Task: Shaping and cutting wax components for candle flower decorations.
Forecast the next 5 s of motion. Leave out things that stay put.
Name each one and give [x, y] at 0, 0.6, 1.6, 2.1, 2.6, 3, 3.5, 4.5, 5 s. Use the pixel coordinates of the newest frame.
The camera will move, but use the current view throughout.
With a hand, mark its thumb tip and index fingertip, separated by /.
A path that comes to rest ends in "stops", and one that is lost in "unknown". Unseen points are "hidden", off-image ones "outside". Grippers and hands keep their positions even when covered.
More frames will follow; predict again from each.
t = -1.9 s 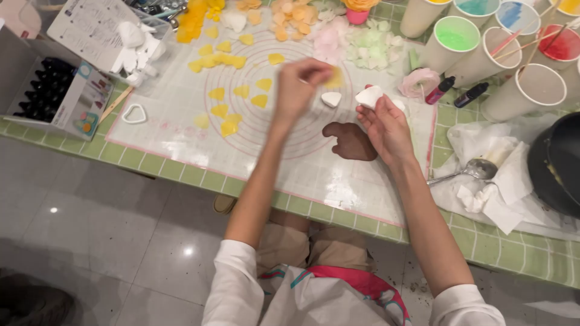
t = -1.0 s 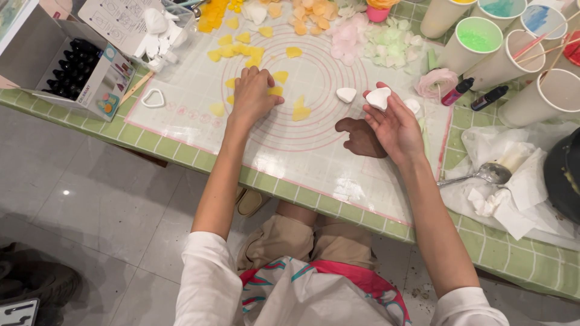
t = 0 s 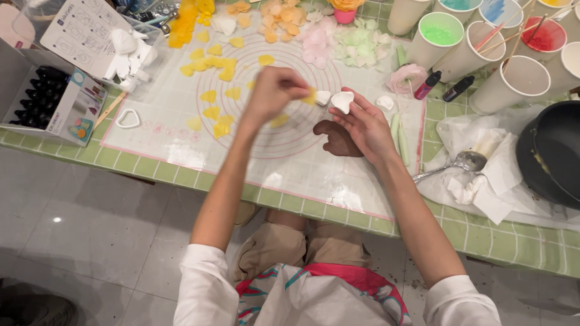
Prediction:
white petal mold, hollow half: [343, 101] [348, 101] [350, 95] [359, 97] [360, 97] [362, 94] [366, 99] [351, 98] [352, 98]
white petal mold, pressing half: [322, 97] hidden [319, 96] [350, 86] [359, 93] [361, 91] [365, 100] [350, 99] [346, 97]
yellow wax petal: [310, 96] [348, 102] [352, 93] [360, 96] hidden hidden hidden hidden hidden
left hand: [305, 94]/[304, 88] [343, 100]/[345, 92] [322, 106]/[318, 88] [351, 93]/[349, 79] [360, 97]/[362, 81] [359, 92]/[359, 73] [364, 100]/[361, 97] [356, 98]/[355, 90] [346, 89]/[331, 74]
right hand: [354, 103]/[342, 90] [356, 100]/[342, 90] [364, 95]/[351, 85] [371, 91]/[355, 84] [373, 91]/[359, 83] [372, 93]/[362, 81] [373, 100]/[366, 96] [361, 100]/[356, 88] [364, 97]/[349, 88]

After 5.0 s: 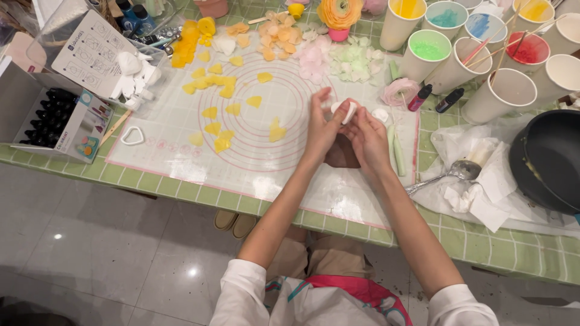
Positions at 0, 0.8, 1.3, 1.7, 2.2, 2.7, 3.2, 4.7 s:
white petal mold, hollow half: [350, 111] [350, 112] [348, 113] [353, 116] [352, 117] [346, 119] [347, 118] [337, 127]
white petal mold, pressing half: [344, 110] [338, 110] [324, 108] [311, 106] [311, 106] [311, 106] [311, 106] hidden
yellow wax petal: hidden [350, 112] [347, 113] [350, 115] [348, 113] [289, 102] [237, 92] [237, 92]
pale yellow wax petal: [197, 139] [197, 139] [197, 139] [197, 139] [197, 139] [197, 139] [197, 139] [337, 130]
left hand: [345, 103]/[330, 89] [344, 111]/[341, 99] [324, 102]/[327, 90] [347, 116]/[354, 102] [345, 119]/[341, 118] [240, 79]/[240, 79] [194, 118]/[192, 118] [330, 119]/[347, 99]
right hand: [362, 110]/[347, 102] [356, 112]/[346, 100] [360, 112]/[348, 106] [361, 113]/[356, 112] [359, 115]/[355, 112] [355, 116]/[346, 111] [357, 114]/[347, 113] [348, 121]/[331, 118]

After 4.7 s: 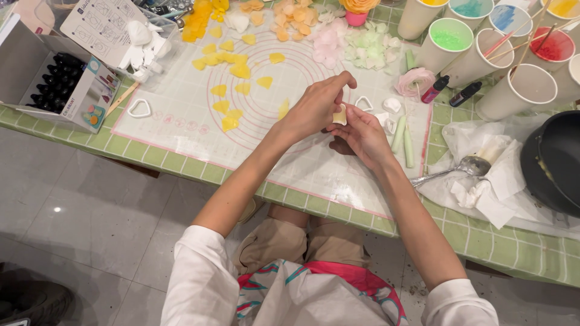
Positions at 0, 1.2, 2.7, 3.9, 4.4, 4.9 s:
white petal mold, hollow half: [340, 115] [357, 101] [368, 102] [361, 97] [362, 102] [354, 103]
white petal mold, pressing half: hidden [321, 87] [367, 104] [331, 91] [328, 95] [325, 99]
pale yellow wax petal: [339, 117] [356, 101] hidden [362, 95] [362, 100] [209, 67]
left hand: [333, 106]/[351, 85] [321, 97]/[320, 79] [361, 103]/[369, 95] [328, 83]/[327, 83] [357, 96]/[356, 92] [207, 71]/[199, 65]
right hand: [351, 109]/[334, 105] [370, 98]/[354, 93] [368, 104]/[367, 96] [377, 94]/[361, 83] [373, 99]/[362, 92] [368, 99]/[355, 94]

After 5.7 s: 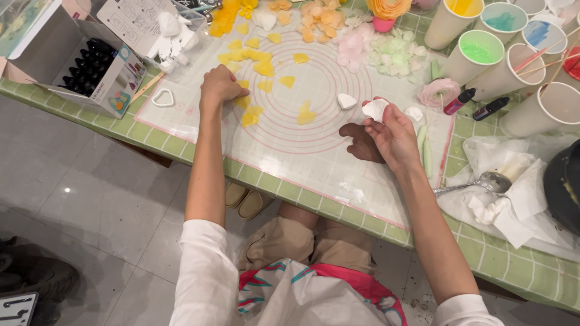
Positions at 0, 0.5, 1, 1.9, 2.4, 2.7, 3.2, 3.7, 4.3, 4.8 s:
white petal mold, hollow half: [375, 110] [370, 113] [374, 113] [388, 106] [394, 102] [398, 103] [402, 105] stops
white petal mold, pressing half: [346, 101] [346, 101] hidden hidden [363, 96] [396, 101] [400, 105] [404, 109] stops
yellow wax petal: [243, 85] [287, 74] [378, 112] [390, 105] [398, 101] hidden hidden hidden hidden hidden
left hand: [247, 93]/[232, 82] [279, 71]/[280, 64] [370, 107]/[369, 104] [365, 87]/[366, 83] [365, 96]/[362, 88] [399, 100]/[394, 93] [397, 93]/[394, 85] [397, 108]/[402, 103] [391, 108]/[396, 107] [394, 105]/[396, 105]
right hand: [391, 106]/[374, 100] [385, 111]/[372, 99] [387, 109]/[371, 100] [400, 105]/[387, 95] [417, 100]/[398, 91] [418, 100]/[393, 95] [410, 102]/[395, 93] [410, 107]/[403, 102] [401, 108]/[395, 106] [403, 107]/[396, 104]

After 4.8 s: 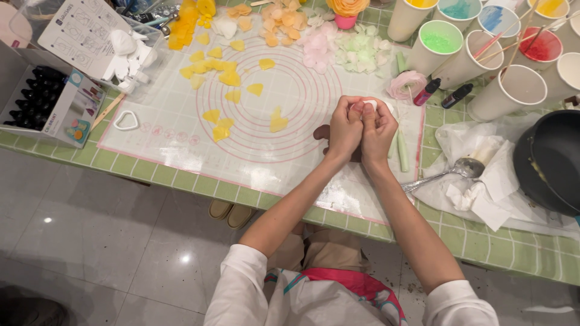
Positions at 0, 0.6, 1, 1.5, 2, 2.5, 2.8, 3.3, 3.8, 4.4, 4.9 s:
white petal mold, hollow half: [369, 106] [358, 102] [352, 100] [359, 102] [361, 102] [358, 104] [358, 104] [355, 104] [350, 105] stops
white petal mold, pressing half: [369, 107] [354, 102] [339, 100] [322, 97] stops
yellow wax petal: hidden hidden [352, 100] [358, 102] [245, 70] [232, 70] stops
left hand: [359, 102]/[362, 102] [351, 89]/[352, 86] [314, 88]/[310, 83] [351, 108]/[351, 96] [239, 71]/[237, 65] [225, 82]/[227, 72] [193, 56]/[191, 52] [245, 72]/[249, 68] [344, 57]/[350, 57] [432, 114]/[434, 104] [240, 86]/[243, 81]
right hand: [368, 103]/[361, 101] [368, 100]/[351, 88] [365, 100]/[353, 90] [371, 101]/[363, 98] [373, 101]/[363, 91] [370, 103]/[360, 94] [370, 103]/[359, 95] [368, 102]/[355, 95] [364, 103]/[352, 91] [359, 107]/[345, 101] [365, 104]/[345, 98]

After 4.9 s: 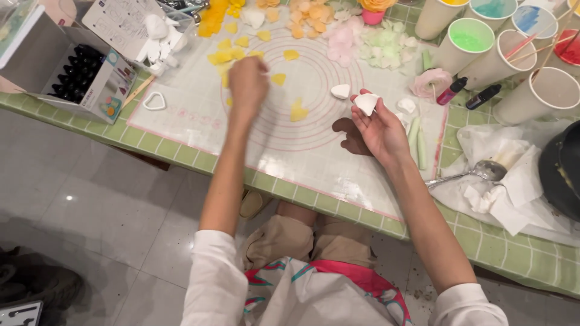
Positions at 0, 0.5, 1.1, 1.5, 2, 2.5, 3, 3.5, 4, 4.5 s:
white petal mold, hollow half: [366, 103] [362, 106] [362, 105] [359, 101] [361, 105] [364, 104] [382, 93] [387, 97] [393, 95] [394, 90]
white petal mold, pressing half: [341, 91] [341, 91] [341, 91] [341, 91] [341, 90] [341, 88] [342, 87] [383, 92] [391, 95] [391, 93]
yellow wax petal: [255, 82] [255, 82] [259, 83] [343, 96] [364, 103] [365, 103] [386, 90] hidden hidden hidden
left hand: [261, 74]/[264, 70] [256, 94]/[248, 83] [251, 81]/[248, 77] [333, 92]/[331, 90] [357, 100]/[350, 97] [361, 98]/[355, 87] [343, 100]/[347, 82] [373, 104]/[394, 84] [386, 95]/[390, 72] [386, 97]/[393, 85]
right hand: [382, 98]/[362, 92] [378, 99]/[358, 93] [378, 100]/[360, 93] [375, 101]/[358, 96] [377, 100]/[358, 96] [372, 104]/[360, 94] [401, 93]/[382, 90] [407, 87]/[383, 90] [395, 94]/[386, 85] [395, 93]/[392, 84]

